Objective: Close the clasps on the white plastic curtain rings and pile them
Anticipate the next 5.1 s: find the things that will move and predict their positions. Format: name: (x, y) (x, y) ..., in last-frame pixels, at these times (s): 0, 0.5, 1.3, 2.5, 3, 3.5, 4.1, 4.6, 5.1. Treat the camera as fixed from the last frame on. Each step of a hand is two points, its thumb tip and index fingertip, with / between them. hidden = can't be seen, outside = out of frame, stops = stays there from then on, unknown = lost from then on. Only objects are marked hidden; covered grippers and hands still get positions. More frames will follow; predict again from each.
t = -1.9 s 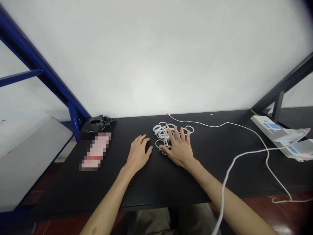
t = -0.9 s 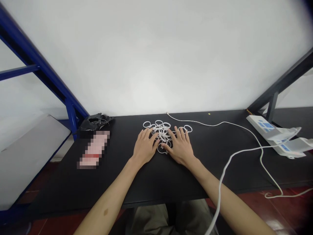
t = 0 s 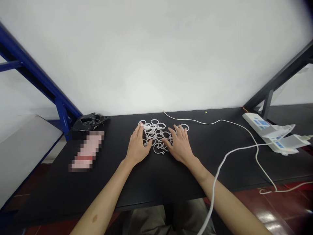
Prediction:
white plastic curtain ring: hidden (149, 144) (149, 144) (150, 144) (151, 143) (156, 145) (159, 149) (160, 145) (127, 134)
left hand: (151, 139)/(145, 124) (148, 135)/(136, 128) (145, 133)/(144, 128) (146, 146)/(144, 145) (148, 145)/(148, 143) (155, 145)/(155, 145) (156, 145)/(156, 148) (154, 144)/(153, 145) (127, 131)/(125, 132)
right hand: (162, 139)/(169, 128) (167, 136)/(173, 127) (175, 130)/(174, 125) (173, 133)/(170, 130) (163, 142)/(162, 136) (159, 148)/(158, 145) (160, 149)/(160, 149) (160, 146)/(159, 143) (161, 148)/(158, 144)

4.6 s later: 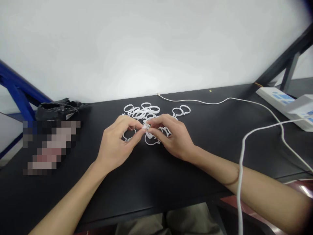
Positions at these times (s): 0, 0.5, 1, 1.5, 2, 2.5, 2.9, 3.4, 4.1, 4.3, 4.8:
white plastic curtain ring: (146, 127) (102, 118) (102, 122) (91, 128) stops
white plastic curtain ring: hidden hidden hidden (157, 132) (152, 133) (144, 131) (145, 132) (123, 120) (101, 121) (100, 120) (97, 119)
white plastic curtain ring: (151, 139) (151, 139) (151, 139) (151, 139) (151, 139) (151, 139) (151, 139) (151, 139) (152, 135) (151, 135) (147, 133)
left hand: (142, 128)/(141, 129) (105, 115)/(102, 117) (104, 120)/(104, 121) (140, 130)/(141, 123) (153, 139)/(157, 128) (146, 137)/(149, 123) (150, 137)/(150, 123) (131, 120)/(126, 107) (107, 123)/(99, 114) (104, 122)/(100, 116) (140, 129)/(139, 116)
right hand: (150, 130)/(148, 126) (154, 135)/(150, 130) (161, 138)/(155, 133) (160, 129)/(157, 128) (156, 137)/(153, 137) (149, 138)/(147, 132) (151, 135)/(150, 134) (148, 138)/(150, 122) (155, 141)/(150, 135) (155, 141)/(147, 132) (155, 134)/(148, 127)

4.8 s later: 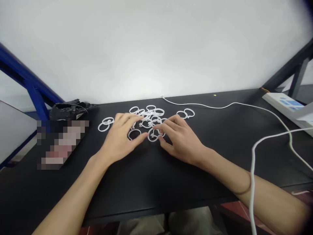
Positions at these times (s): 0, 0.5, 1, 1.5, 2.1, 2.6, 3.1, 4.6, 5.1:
white plastic curtain ring: (153, 135) (148, 136) (150, 141) (107, 119) (104, 123) (104, 123) (104, 123) hidden hidden
white plastic curtain ring: hidden hidden hidden (159, 132) (153, 129) (155, 130) (155, 130) (108, 121) hidden
white plastic curtain ring: (134, 134) (134, 134) (134, 134) (134, 134) (134, 134) (134, 134) (134, 134) (134, 134) (141, 133)
left hand: (146, 131)/(145, 118) (154, 143)/(150, 129) (158, 148)/(156, 135) (112, 120)/(105, 109) (147, 130)/(152, 123) (153, 136)/(152, 136) (153, 137)/(156, 135) (113, 120)/(113, 117) (135, 137)/(138, 138)
right hand: (161, 136)/(154, 129) (155, 138)/(153, 133) (157, 134)/(156, 140) (158, 139)/(156, 135) (159, 133)/(159, 132) (158, 133)/(154, 124) (161, 128)/(157, 126) (173, 118)/(172, 122) (165, 124)/(164, 125)

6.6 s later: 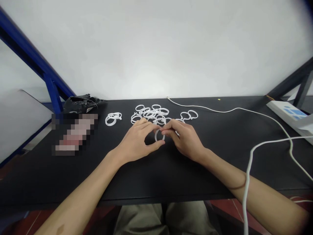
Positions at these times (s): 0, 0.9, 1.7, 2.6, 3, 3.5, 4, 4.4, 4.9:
white plastic curtain ring: (136, 119) (137, 119) (152, 125) (150, 133) (154, 132) (143, 122) (152, 122) (134, 115) (119, 115)
white plastic curtain ring: hidden hidden hidden (157, 128) (160, 126) (161, 128) (153, 132) (153, 133) (157, 134)
left hand: (163, 141)/(161, 133) (131, 124)/(137, 121) (150, 127)/(154, 128) (161, 134)/(158, 121) (155, 129)/(156, 126) (143, 116)/(144, 116) (156, 128)/(155, 119) (139, 118)/(136, 109) (118, 117)/(115, 106)
right hand: (164, 130)/(164, 134) (163, 131)/(160, 130) (162, 133)/(159, 126) (164, 130)/(162, 127) (167, 125)/(164, 125) (167, 125)/(165, 126) (166, 127)/(164, 127) (159, 136)/(158, 127) (163, 133)/(159, 132)

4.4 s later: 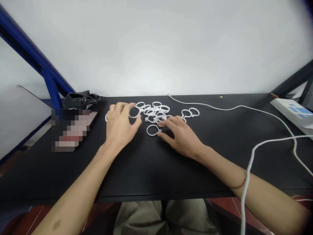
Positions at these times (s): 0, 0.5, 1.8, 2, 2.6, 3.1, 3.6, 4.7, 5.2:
white plastic curtain ring: (134, 112) (119, 112) (125, 113) (125, 113) hidden hidden hidden hidden hidden
white plastic curtain ring: (153, 130) (157, 131) (159, 132) (157, 129) (126, 115) hidden hidden hidden hidden
left hand: (139, 115)/(136, 105) (118, 114)/(115, 103) (162, 136)/(162, 125) (159, 133)/(159, 124) (130, 119)/(128, 109) (153, 127)/(154, 124) (148, 122)/(149, 119) (161, 130)/(161, 132) (163, 136)/(162, 135)
right hand: (160, 134)/(158, 125) (163, 130)/(159, 129) (166, 125)/(164, 128) (163, 127)/(161, 124) (164, 132)/(162, 128) (164, 129)/(162, 128) (166, 126)/(167, 122) (167, 124)/(160, 117) (164, 125)/(162, 126)

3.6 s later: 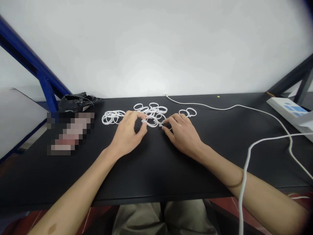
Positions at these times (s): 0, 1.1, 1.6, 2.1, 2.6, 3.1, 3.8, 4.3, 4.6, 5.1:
white plastic curtain ring: (152, 122) (156, 124) (157, 129) (156, 126) (127, 121) (117, 126) stops
white plastic curtain ring: hidden hidden hidden hidden (165, 123) (154, 127) (158, 131) (129, 115) (124, 117) hidden
white plastic curtain ring: hidden hidden hidden hidden hidden hidden hidden (161, 119) (163, 119) (155, 125)
left hand: (144, 123)/(146, 120) (158, 131)/(158, 133) (160, 137)/(159, 136) (154, 128)/(156, 129) (134, 121)/(133, 117) (148, 123)/(150, 123) (161, 140)/(159, 124) (132, 119)/(128, 109) (124, 120)/(120, 109) (149, 125)/(157, 123)
right hand: (164, 127)/(165, 122) (164, 124)/(157, 117) (161, 126)/(159, 127) (162, 123)/(161, 114) (165, 126)/(164, 126) (160, 131)/(157, 125) (164, 125)/(164, 130) (160, 130)/(159, 120) (160, 132)/(159, 128) (163, 126)/(159, 128)

